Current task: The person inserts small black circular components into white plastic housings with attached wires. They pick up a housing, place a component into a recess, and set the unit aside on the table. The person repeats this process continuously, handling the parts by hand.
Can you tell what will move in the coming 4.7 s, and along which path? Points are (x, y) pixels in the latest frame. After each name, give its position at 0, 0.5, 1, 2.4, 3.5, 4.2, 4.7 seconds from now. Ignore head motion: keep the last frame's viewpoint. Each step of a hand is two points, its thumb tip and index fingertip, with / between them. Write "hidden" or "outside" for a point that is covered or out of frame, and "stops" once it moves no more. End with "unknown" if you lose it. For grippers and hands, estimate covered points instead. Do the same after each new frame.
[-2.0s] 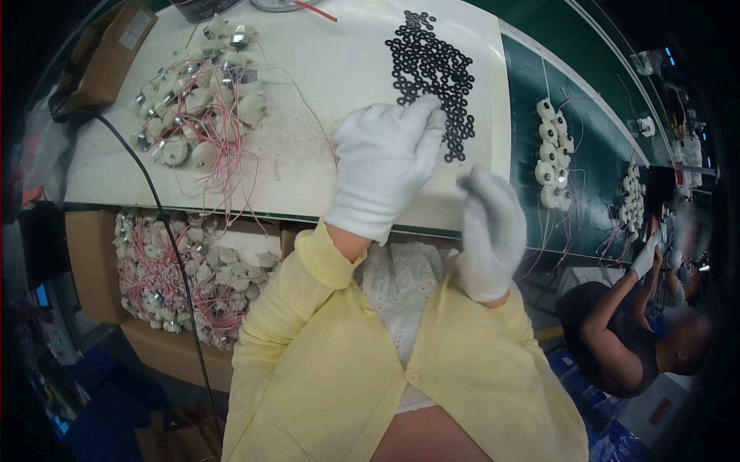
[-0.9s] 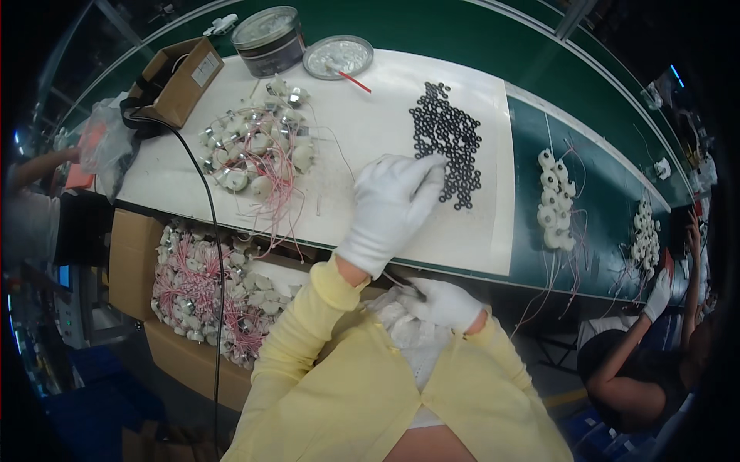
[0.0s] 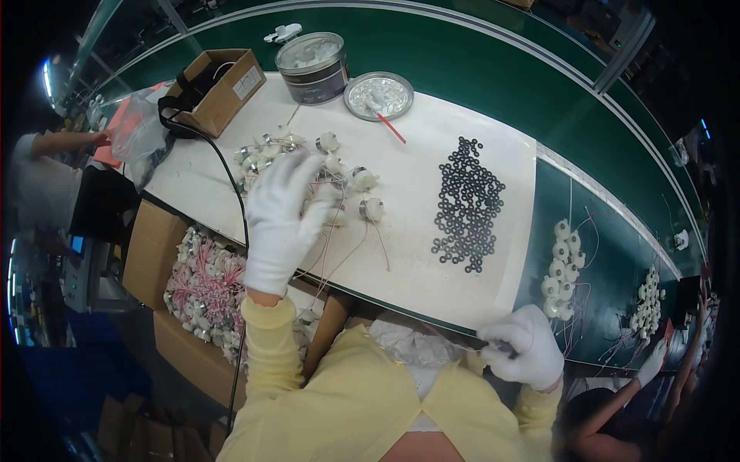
white plastic housing with wires: (499, 350) (509, 299) (511, 293) (503, 280) (493, 299) (511, 297) (498, 302)
white plastic housing with wires: hidden hidden hidden hidden (407, 281) (398, 279) (390, 275)
left hand: (326, 193)/(320, 163) (305, 178)/(284, 146) (305, 169)/(286, 138) (407, 272)/(403, 236) (415, 276)/(410, 251) (408, 273)/(408, 251) (403, 271)/(402, 251)
right hand: (485, 350)/(485, 338) (519, 314)/(507, 292) (501, 297)/(512, 278) (500, 287)/(500, 264) (483, 302)/(494, 286) (510, 286)/(528, 271) (487, 315)/(508, 290)

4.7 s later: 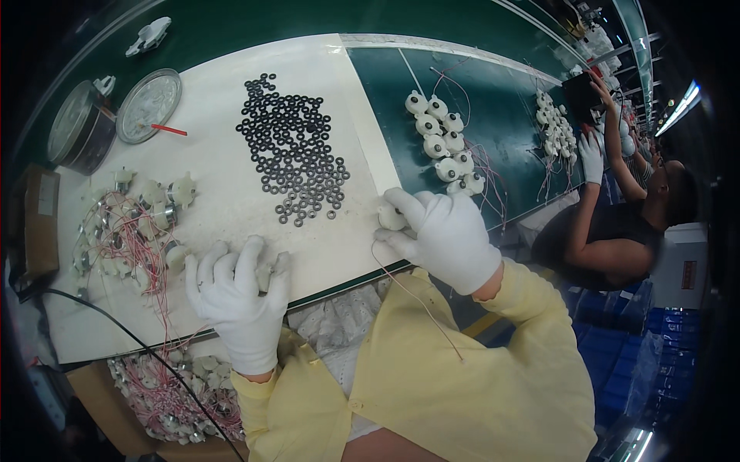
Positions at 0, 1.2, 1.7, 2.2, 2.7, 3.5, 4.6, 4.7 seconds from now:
white plastic housing with wires: (393, 216) (449, 108) stops
white plastic housing with wires: (265, 274) (247, 292) (404, 205) (417, 215) (485, 252) (566, 336) (413, 228) (407, 230)
left hand: (275, 259)/(256, 244) (263, 279)/(231, 253) (354, 177)/(317, 142) (253, 227)/(238, 212) (261, 235)/(242, 213) stops
right hand: (391, 237)/(395, 200) (460, 102)/(441, 87) (377, 136)/(339, 206) (390, 185)/(388, 201) (453, 242)/(458, 250) (565, 314)/(522, 313) (419, 239)/(401, 216) (416, 238)/(395, 218)

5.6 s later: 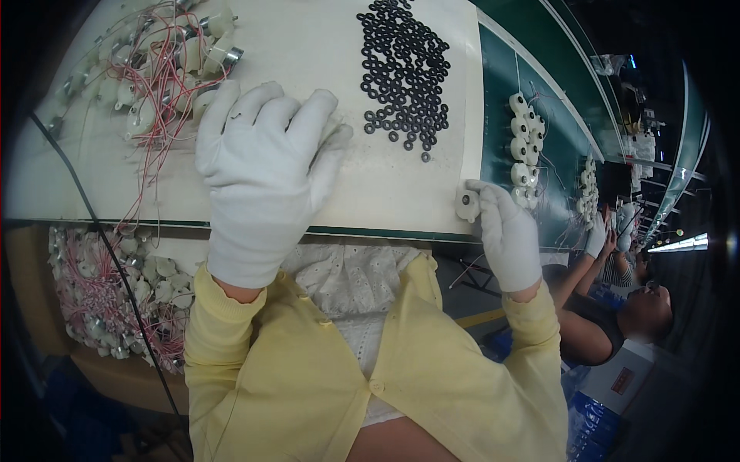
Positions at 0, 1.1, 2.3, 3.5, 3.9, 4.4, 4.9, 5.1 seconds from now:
white plastic housing with wires: (467, 206) (561, 184) (547, 141) stops
white plastic housing with wires: hidden (335, 130) (411, 159) (461, 161) (451, 168) (439, 162) (456, 169) (462, 189)
small black ring washer: (425, 156) (425, 156) (425, 156) (425, 156) (425, 156) (425, 158) (447, 167) (455, 184)
left hand: (329, 134)/(325, 101) (307, 133)/(316, 98) (343, 161)/(354, 109) (258, 131)/(259, 93) (292, 138)/(291, 108) (299, 158)/(295, 114) (303, 156)/(298, 115) (305, 153)/(293, 104)
right hand: (477, 203)/(471, 186) (541, 190)/(554, 168) (546, 185)/(566, 152) (438, 181)/(445, 144) (445, 177)/(443, 154) (432, 181)/(442, 155) (462, 172)/(457, 160) (478, 181)/(476, 170)

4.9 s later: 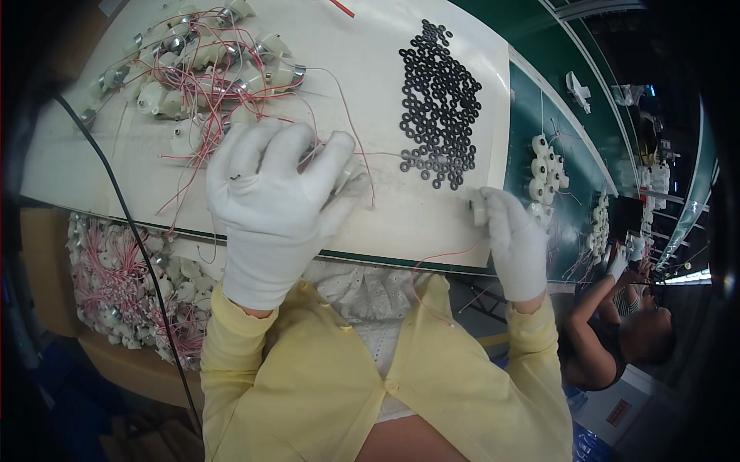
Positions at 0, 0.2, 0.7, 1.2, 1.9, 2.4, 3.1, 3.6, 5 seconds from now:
white plastic housing with wires: (479, 209) (480, 225) (488, 219) (491, 232) (572, 225) (552, 193) (560, 195) stops
white plastic housing with wires: (347, 173) (344, 162) (332, 160) (324, 157) (314, 161) (268, 161) (332, 208) (393, 215) (467, 202)
small black ring washer: (471, 204) (475, 219) (489, 225) (504, 231) hidden hidden hidden hidden hidden
left hand: (342, 183)/(343, 147) (343, 180)/(337, 135) (333, 176)/(319, 134) (325, 172)/(315, 133) (317, 168)/(299, 136) (293, 166)/(265, 124) (346, 216)/(288, 138) (369, 250)/(361, 188) (332, 150)/(346, 120)
right hand: (483, 208)/(479, 196) (496, 216)/(495, 205) (477, 222)/(492, 203) (493, 237)/(509, 214) (565, 223)/(565, 208) (546, 203)/(551, 196) (372, 275)/(387, 242) (376, 252)/(427, 155) (468, 210)/(470, 186)

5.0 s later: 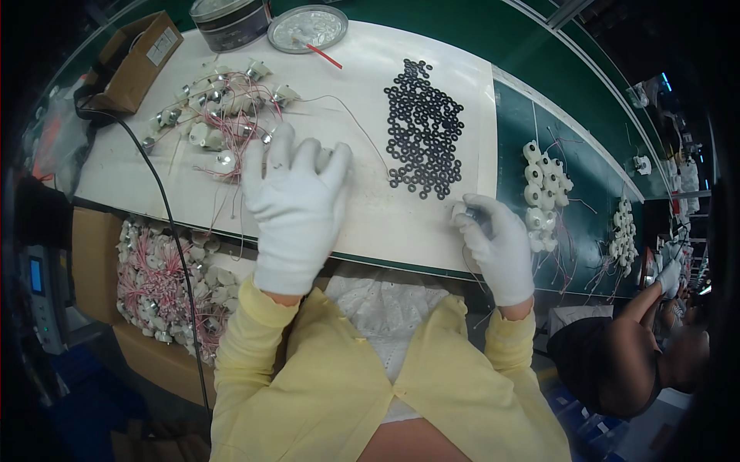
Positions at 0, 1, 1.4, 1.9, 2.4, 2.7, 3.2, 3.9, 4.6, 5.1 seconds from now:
white plastic housing with wires: (465, 216) (455, 203) (459, 218) (460, 218) (483, 233) (481, 245) (580, 236) (560, 217) hidden hidden
white plastic housing with wires: hidden hidden hidden (356, 203) (347, 206) (341, 207) (334, 207) (328, 208) (505, 275) (483, 233)
small black ring washer: hidden (451, 199) (457, 218) (474, 221) (487, 224) (493, 241) hidden hidden hidden hidden
left hand: (335, 175)/(342, 150) (366, 212)/(353, 189) (365, 212)/(352, 189) (361, 205)/(348, 184) (358, 207)/(346, 183) (355, 205)/(345, 179) (350, 203)/(341, 179) (340, 206)/(334, 177) (335, 140)/(337, 102) (332, 126)/(319, 128)
right hand: (466, 223)/(467, 201) (471, 208)/(458, 186) (477, 226)/(464, 213) (472, 226)/(460, 210) (504, 232)/(504, 217) (466, 250)/(486, 223) (565, 244)/(577, 222) (563, 227)/(565, 216) (471, 326)/(491, 212) (486, 247)/(474, 210)

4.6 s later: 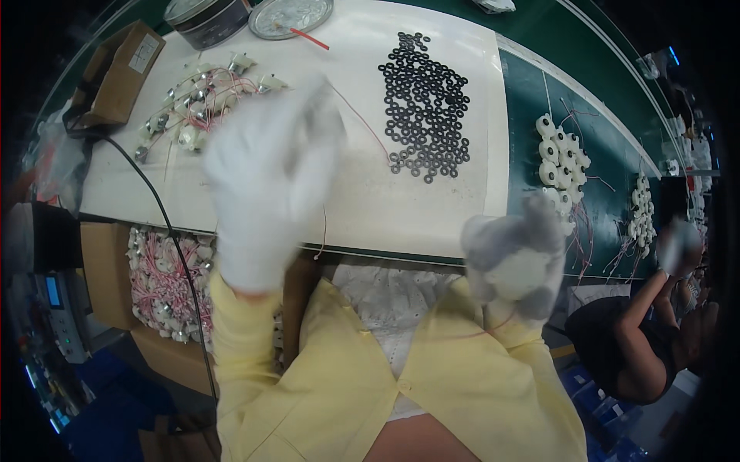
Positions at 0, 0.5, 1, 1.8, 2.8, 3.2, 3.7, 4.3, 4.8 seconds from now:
white plastic housing with wires: (517, 273) (495, 215) (488, 194) (479, 189) (499, 207) (513, 227) (578, 212) (564, 217) (568, 215)
white plastic housing with wires: hidden hidden (317, 150) (347, 194) (333, 191) (325, 192) (316, 192) stops
small black ring washer: hidden hidden hidden (466, 175) (504, 201) (519, 226) (543, 223) (565, 220) (570, 216)
left hand: (324, 130)/(321, 89) (324, 113)/(310, 116) (319, 156)/(310, 130) (351, 188)/(333, 177) (341, 184)/(330, 169) (335, 186)/(326, 173) (321, 186)/(319, 170) stops
right hand: (479, 327)/(500, 204) (499, 230)/(485, 192) (491, 201)/(485, 178) (471, 191)/(477, 178) (513, 187)/(517, 171) (502, 238)/(518, 205) (572, 230)/(581, 197) (571, 237)/(576, 227) (547, 236)/(554, 230)

